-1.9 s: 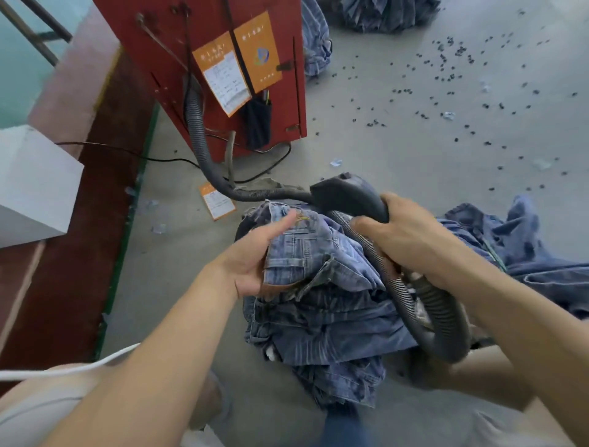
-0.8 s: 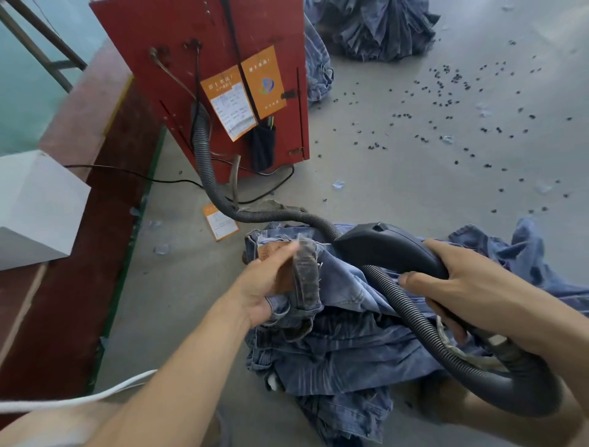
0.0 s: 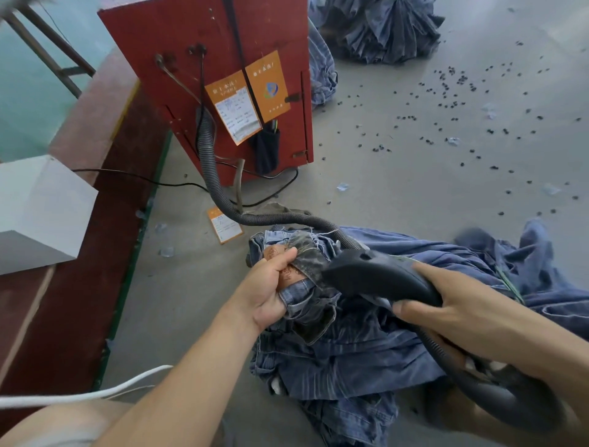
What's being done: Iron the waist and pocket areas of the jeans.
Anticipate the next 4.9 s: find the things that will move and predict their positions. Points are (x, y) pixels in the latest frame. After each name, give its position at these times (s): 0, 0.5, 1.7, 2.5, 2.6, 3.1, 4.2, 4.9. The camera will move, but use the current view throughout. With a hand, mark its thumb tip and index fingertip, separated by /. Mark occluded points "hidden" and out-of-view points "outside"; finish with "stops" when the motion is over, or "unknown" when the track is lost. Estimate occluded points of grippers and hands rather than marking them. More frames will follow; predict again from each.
black handheld iron with ribbed hose: (379, 276) (373, 268) (372, 251) (374, 239) (391, 240) (400, 258) (375, 242) (384, 258)
blue jeans with camouflage pocket flaps: (315, 295) (319, 295) (322, 299) (330, 301) (334, 300) (328, 301) (331, 298) (331, 306)
left hand: (300, 254)/(314, 252) (293, 249)/(322, 251) (301, 251)/(319, 247) (309, 273)/(328, 273) (312, 283)/(329, 278) (312, 293)/(325, 282) (294, 260)/(313, 261) (309, 257)/(317, 258)
right hand: (388, 302)/(388, 291) (383, 295)/(389, 288) (382, 277)/(392, 278) (383, 265)/(389, 268) (398, 264)/(404, 266) (418, 286)/(413, 278) (382, 268)/(387, 266) (399, 284)/(405, 280)

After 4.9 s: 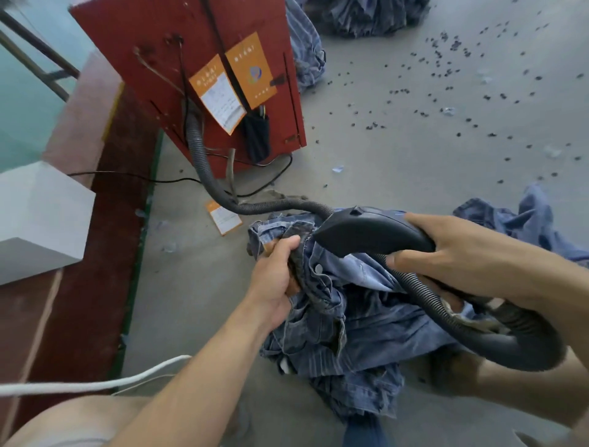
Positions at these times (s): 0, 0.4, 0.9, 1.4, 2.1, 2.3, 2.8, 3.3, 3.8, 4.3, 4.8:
black handheld iron with ribbed hose: (372, 232) (364, 242) (361, 221) (387, 206) (388, 211) (371, 213) (392, 202) (377, 230) (369, 222) (387, 213) (362, 250)
blue jeans with camouflage pocket flaps: (327, 284) (328, 288) (336, 282) (339, 278) (334, 278) (336, 278) (337, 275) (329, 285) (335, 293) (332, 288) (322, 297)
left hand: (303, 239)/(310, 239) (307, 232)/(322, 239) (316, 242)/(329, 239) (321, 248)/(333, 244) (308, 249)/(305, 253) (312, 249)/(311, 238) (316, 243)/(325, 247) (312, 247)/(324, 249) (312, 259)/(329, 264) (309, 252)/(325, 257) (305, 240)/(319, 245)
right hand: (386, 256)/(394, 252) (372, 264)/(382, 265) (368, 243)/(378, 248) (389, 226)/(399, 234) (392, 232)/(402, 238) (377, 237)/(388, 241) (394, 224)/(405, 230) (385, 250)/(391, 248) (385, 241)/(391, 239) (399, 234)/(406, 235) (380, 270)/(385, 264)

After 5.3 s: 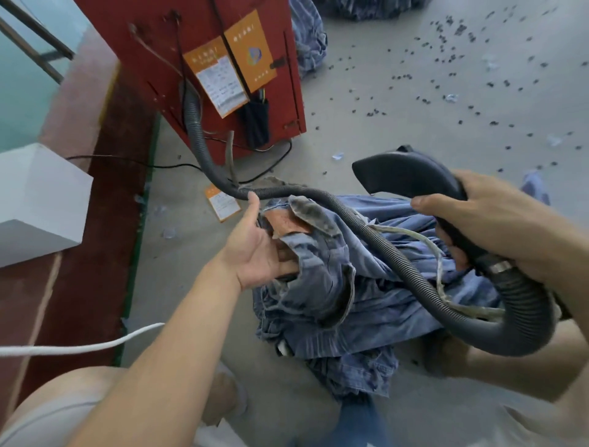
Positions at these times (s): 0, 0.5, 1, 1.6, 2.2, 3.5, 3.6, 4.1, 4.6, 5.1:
black handheld iron with ribbed hose: (410, 177) (405, 183) (391, 200) (398, 194) (384, 183) (381, 219) (377, 233) (378, 221) (351, 240) (362, 223)
blue jeans with camouflage pocket flaps: (329, 260) (329, 248) (331, 246) (333, 240) (326, 240) (315, 253) (310, 257) (311, 253) (308, 268) (327, 257)
left hand: (260, 193)/(309, 226) (320, 250)/(318, 257) (326, 261)/(317, 255) (299, 231)/(307, 235) (288, 212)/(322, 221) (280, 221)/(289, 221) (278, 220)/(292, 223) (281, 220)/(306, 223) (288, 222)/(313, 224) (292, 198)/(327, 200)
right hand: (413, 198)/(430, 208) (410, 207)/(421, 212) (396, 225)/(410, 226) (400, 218)/(409, 220) (388, 207)/(392, 209) (394, 246)/(400, 236) (392, 259)/(395, 247) (387, 245)/(394, 236) (364, 262)/(372, 254) (377, 253)/(381, 243)

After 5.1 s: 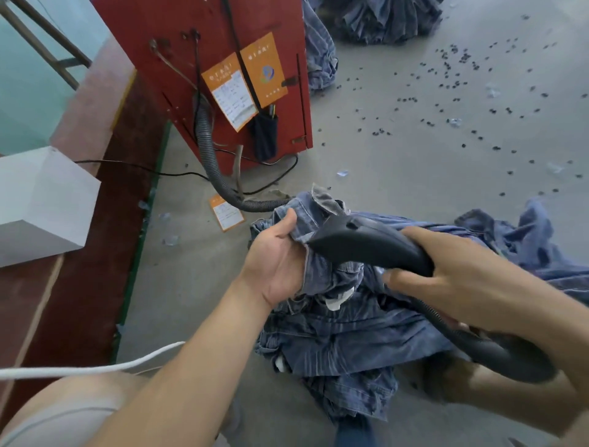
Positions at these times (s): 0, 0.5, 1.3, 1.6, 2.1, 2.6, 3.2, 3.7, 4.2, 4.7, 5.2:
black handheld iron with ribbed hose: (370, 243) (400, 208) (380, 233) (394, 244) (388, 202) (397, 193) (397, 218) (393, 204) (360, 254) (350, 216) (393, 184)
blue jeans with camouflage pocket flaps: (331, 275) (333, 256) (326, 261) (320, 254) (338, 263) (335, 261) (330, 259) (334, 251) (320, 226) (335, 260) (345, 259)
left hand: (300, 214)/(334, 217) (300, 215)/(333, 218) (287, 216)/(327, 220) (283, 215)/(325, 217) (308, 230)/(343, 239) (309, 229)/(337, 236) (296, 224)/(310, 226) (290, 212)/(324, 223) (293, 213)/(331, 225) (282, 207)/(331, 216) (287, 210)/(341, 227)
right hand: (384, 274)/(389, 264) (400, 233)/(409, 235) (384, 258)/(400, 258) (403, 274)/(407, 261) (392, 226)/(403, 225) (399, 213)/(410, 221) (405, 251)/(412, 245) (392, 230)/(407, 232) (372, 277)/(379, 264) (355, 243)/(369, 241) (394, 210)/(405, 212)

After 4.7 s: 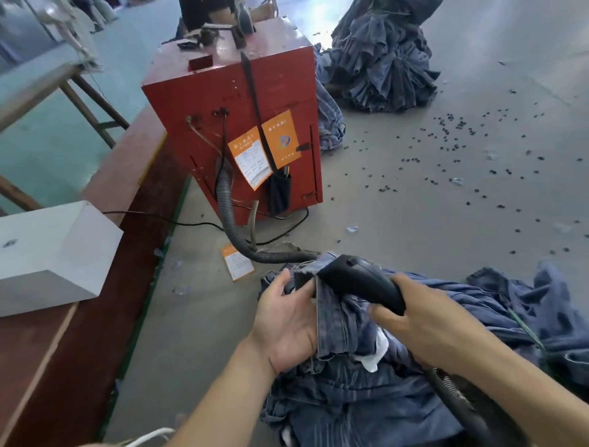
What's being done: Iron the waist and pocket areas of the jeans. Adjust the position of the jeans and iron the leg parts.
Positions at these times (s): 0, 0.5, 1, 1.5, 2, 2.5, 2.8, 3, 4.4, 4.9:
black handheld iron with ribbed hose: (363, 280) (404, 251) (380, 270) (388, 262) (416, 262) (433, 275) (399, 309) (387, 316) (389, 244) (413, 268)
blue jeans with camouflage pocket flaps: (348, 323) (358, 323) (356, 335) (354, 326) (333, 317) (346, 300) (327, 287) (323, 282) (368, 301) (357, 301)
left hand: (296, 267)/(343, 277) (301, 271)/(353, 289) (294, 270)/(352, 282) (297, 272)/(333, 291) (310, 329)/(299, 337) (271, 259)/(307, 266) (317, 301)/(324, 270) (322, 310)/(334, 267) (340, 314)/(346, 269) (315, 300)/(329, 254)
right hand: (368, 308)/(382, 307) (406, 276)/(417, 278) (383, 298)/(396, 296) (391, 286)/(402, 289) (417, 287)/(431, 291) (448, 312)/(451, 299) (417, 346)/(418, 326) (404, 349)/(406, 330) (393, 273)/(407, 270) (432, 300)/(438, 291)

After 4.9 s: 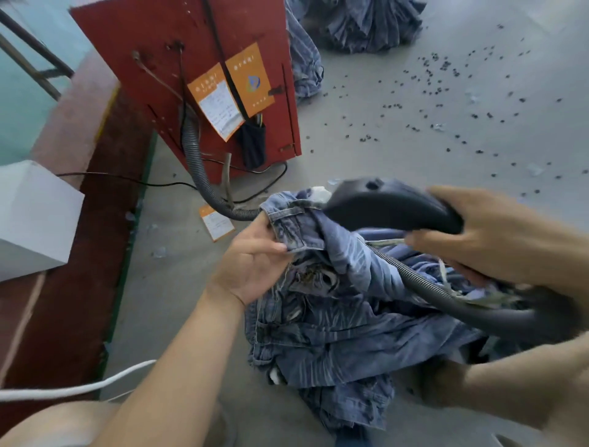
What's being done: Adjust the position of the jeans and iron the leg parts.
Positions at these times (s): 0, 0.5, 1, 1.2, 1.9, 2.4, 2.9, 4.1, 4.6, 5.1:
black handheld iron with ribbed hose: (390, 206) (435, 236) (414, 286) (413, 286) (438, 278) (409, 278) (344, 256) (339, 237) (365, 225) (391, 204)
blue jeans with camouflage pocket flaps: (335, 247) (319, 312) (340, 344) (343, 347) (342, 329) (322, 318) (323, 318) (319, 315) (320, 317) (339, 312)
left hand: (291, 249)/(305, 202) (272, 354)/(275, 345) (267, 341)/(278, 337) (301, 300)/(304, 321) (289, 354)/(292, 345) (233, 311)/(240, 306) (251, 281)/(276, 291) (257, 286)/(279, 283) (230, 267)/(263, 281) (311, 305)/(302, 287)
right hand: (408, 237)/(415, 229) (449, 255)/(457, 247) (430, 301)/(431, 287) (430, 304)/(429, 290) (456, 295)/(451, 278) (424, 294)/(420, 277) (353, 274)/(363, 267) (348, 260)/(357, 258) (375, 247)/(381, 243) (407, 224)/(411, 208)

